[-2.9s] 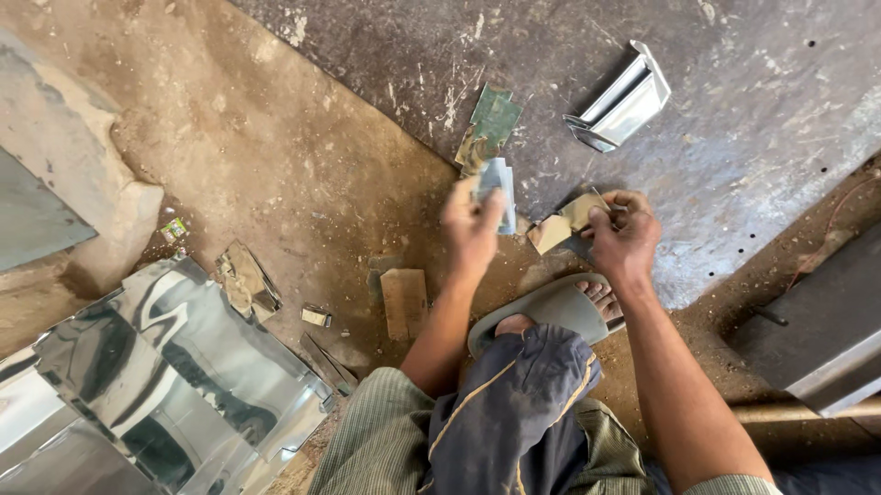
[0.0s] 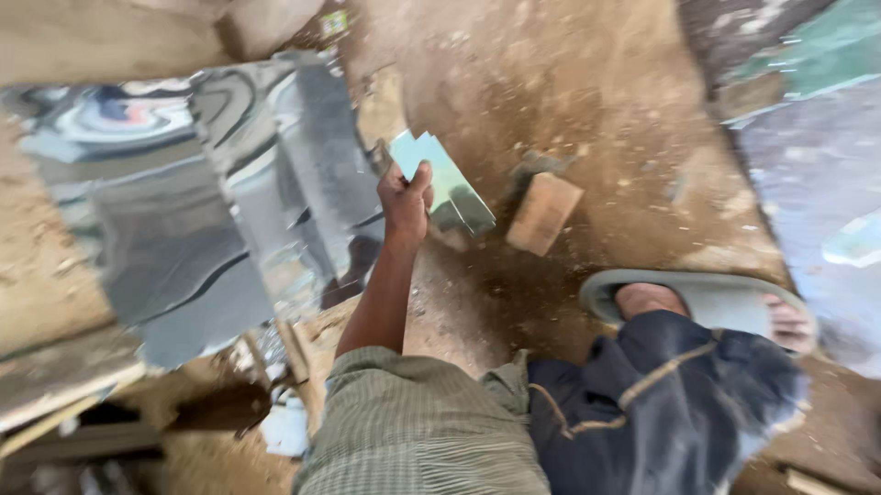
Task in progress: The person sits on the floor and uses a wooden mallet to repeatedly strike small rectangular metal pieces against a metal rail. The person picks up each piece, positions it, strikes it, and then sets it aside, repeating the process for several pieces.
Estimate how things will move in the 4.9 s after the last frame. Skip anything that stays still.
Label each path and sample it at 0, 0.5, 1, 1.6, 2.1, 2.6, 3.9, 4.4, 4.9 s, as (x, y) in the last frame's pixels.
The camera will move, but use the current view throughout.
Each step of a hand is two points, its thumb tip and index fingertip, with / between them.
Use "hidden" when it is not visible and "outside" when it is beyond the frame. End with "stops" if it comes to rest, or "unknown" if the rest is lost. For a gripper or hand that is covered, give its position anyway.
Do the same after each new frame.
wooden mallet: (819, 484) (819, 484) (819, 484) (819, 484) (819, 484) (819, 484) (819, 484) outside outside
bunch of long metal strips: (443, 183) outside outside outside stops
left hand: (431, 166)/(428, 164) outside outside (715, 407)/(728, 404) outside outside outside outside outside

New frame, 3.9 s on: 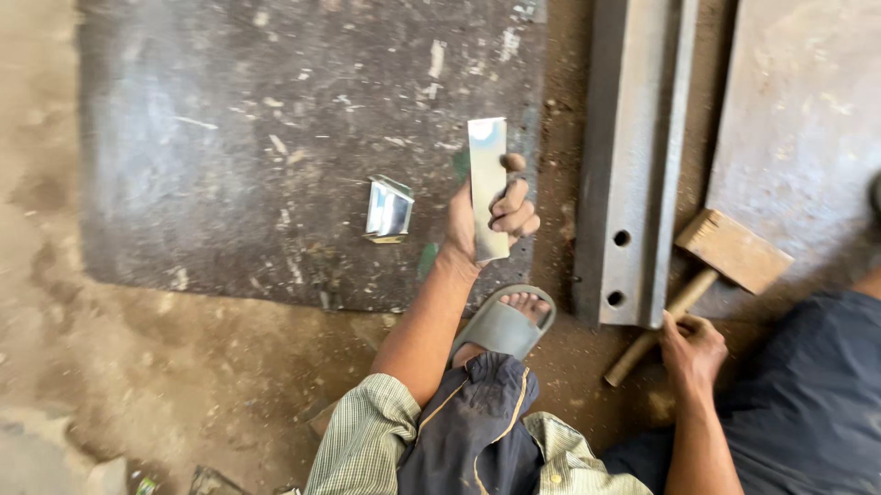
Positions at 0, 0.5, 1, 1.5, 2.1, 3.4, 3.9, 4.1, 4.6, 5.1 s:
wooden mallet: (723, 261) (746, 289) (666, 282) (692, 356) (692, 275) (720, 162) (736, 152) (643, 199) (699, 215) (660, 234)
rectangular shiny metal strip: (489, 188) (616, 204) (626, 202) (627, 205) (626, 204) (621, 202) (625, 200) (622, 201) (527, 176) (428, 188)
left hand: (483, 162)/(516, 172) (612, 191)/(608, 196) (622, 191)/(612, 197) (624, 193)/(612, 199) (622, 189)/(606, 196) (610, 231)/(608, 232) (613, 231)/(606, 232) (612, 234)/(605, 235) (513, 208)/(518, 200) (484, 199)/(459, 178)
right hand: (665, 311)/(681, 317) (691, 386)/(677, 407) (658, 394)/(649, 414) (651, 413)/(646, 409) (662, 369)/(661, 390) (669, 289)/(669, 300) (692, 304)/(681, 316) (671, 318)/(671, 328) (673, 328)/(668, 358) (646, 334)/(645, 367)

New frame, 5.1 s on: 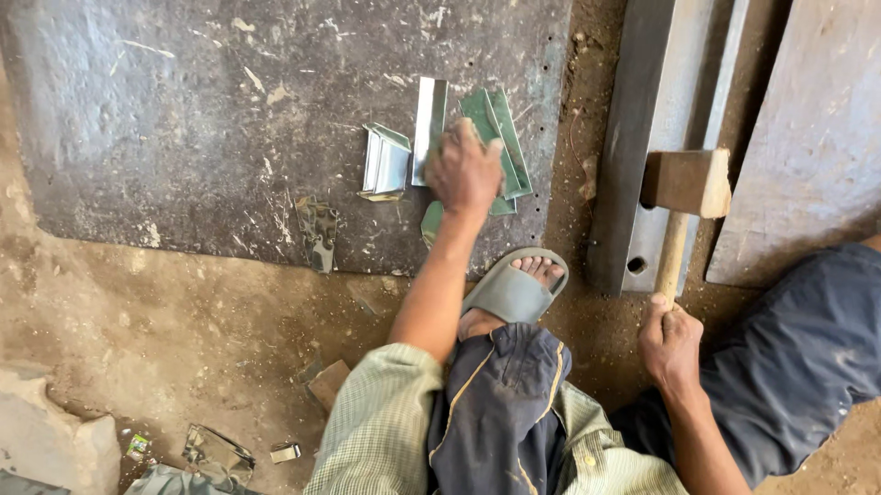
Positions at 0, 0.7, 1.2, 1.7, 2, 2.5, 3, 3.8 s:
wooden mallet: (684, 190) (699, 188) (694, 236) (705, 286) (715, 241) (663, 250) (735, 126) (757, 97)
rectangular shiny metal strip: (485, 127) (634, 151) (643, 152) stops
left hand: (491, 147)/(464, 122) (631, 142)/(616, 155) (634, 145)/(620, 158) (639, 146)/(617, 161) (640, 144)/(614, 159) (633, 178)/(623, 175) stops
right hand: (657, 295)/(652, 327) (680, 300)/(664, 325) (677, 351)/(663, 366) (664, 346)/(657, 359) (672, 336)/(667, 347) (658, 343)/(657, 365) (705, 267)/(685, 294) (713, 258)/(700, 269)

